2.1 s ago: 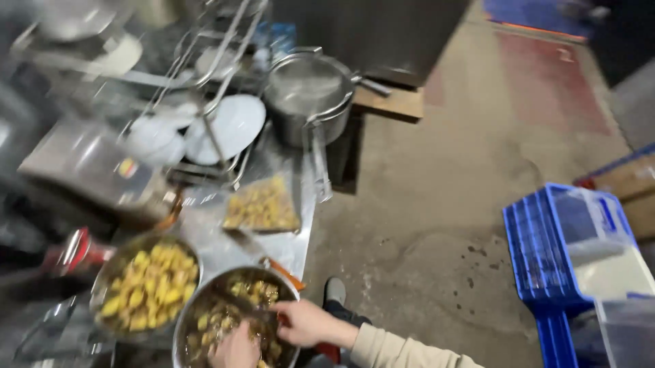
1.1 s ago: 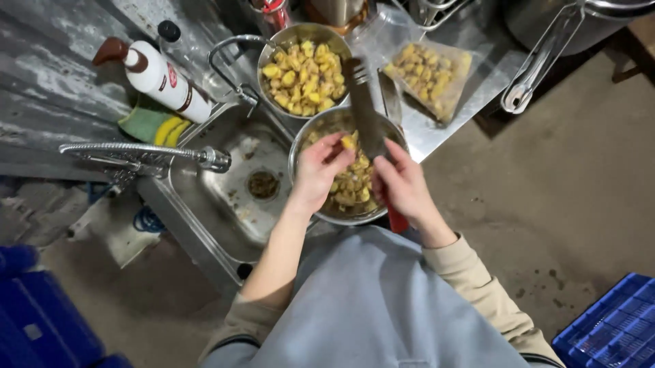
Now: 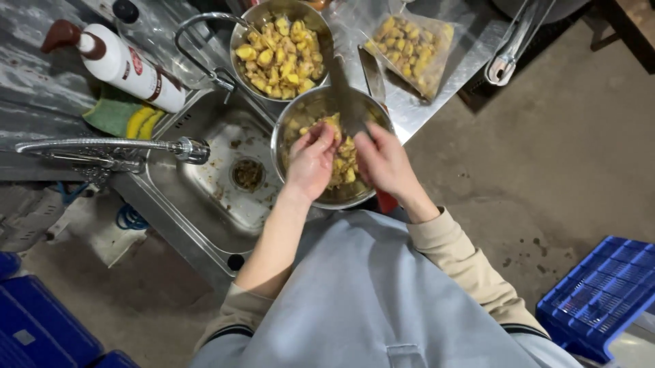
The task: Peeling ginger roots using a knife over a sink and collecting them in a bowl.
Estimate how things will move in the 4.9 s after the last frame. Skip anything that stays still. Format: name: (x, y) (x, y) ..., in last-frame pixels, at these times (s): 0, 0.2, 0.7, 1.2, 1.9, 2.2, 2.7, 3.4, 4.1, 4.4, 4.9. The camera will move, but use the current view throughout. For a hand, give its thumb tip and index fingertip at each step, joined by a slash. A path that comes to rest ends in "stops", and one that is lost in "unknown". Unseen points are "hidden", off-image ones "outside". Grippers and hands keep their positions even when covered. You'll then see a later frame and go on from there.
large knife with red handle: (355, 121) (364, 105) (358, 121) (364, 123) (380, 20) (387, 12) (370, 136) (337, 138) (340, 136) (347, 124) (374, 119)
small ginger piece: hidden hidden hidden hidden hidden hidden hidden (325, 148) (335, 144) (346, 135) (343, 128)
left hand: (331, 126)/(328, 125) (332, 124)/(332, 122) (337, 129)/(328, 119) (332, 141)/(323, 128) (473, 304)/(473, 295) (414, 229)/(429, 218) (347, 129)/(343, 120) (342, 139)/(336, 124) (344, 132)/(342, 127) (348, 137)/(344, 131) (334, 131)/(338, 116)
right hand: (358, 135)/(357, 154) (364, 120)/(359, 139) (358, 140)/(355, 147) (356, 132)/(364, 106) (374, 8)/(383, 17) (383, 17)/(391, 33) (367, 134)/(364, 147) (357, 164)/(352, 132) (357, 160)/(351, 126) (364, 142)/(351, 138) (389, 131)/(362, 126)

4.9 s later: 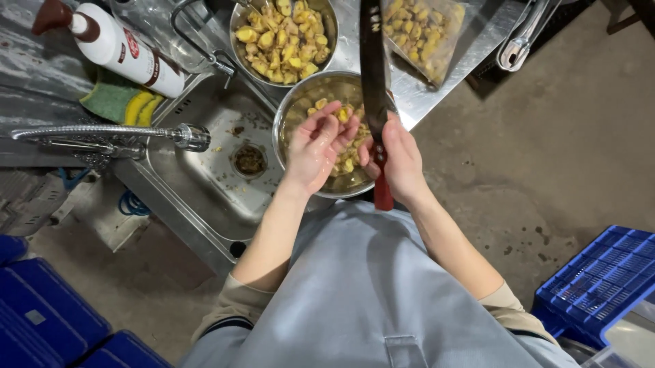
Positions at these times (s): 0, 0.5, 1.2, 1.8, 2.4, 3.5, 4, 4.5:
large knife with red handle: (376, 106) (347, 121) (364, 137) (375, 132) (373, 115) (375, 107) stops
small ginger piece: (343, 116) (338, 128) hidden hidden hidden hidden hidden hidden
knobby ginger piece with yellow cut face: hidden hidden hidden (334, 118) (346, 118) (354, 124) (348, 127) (340, 127)
left hand: (334, 119)/(338, 103) (345, 121)/(342, 110) (336, 136)/(334, 120) (336, 128)/(339, 119) (341, 127)/(336, 116) (352, 128)/(349, 112) (353, 135)/(346, 113) (353, 135)/(341, 110)
right hand: (391, 120)/(363, 114) (362, 148)/(355, 109) (371, 129)/(364, 125) (370, 142)/(367, 128) (376, 125)/(366, 135) (372, 119)/(367, 140) (368, 119)/(368, 143) (371, 121)/(368, 147)

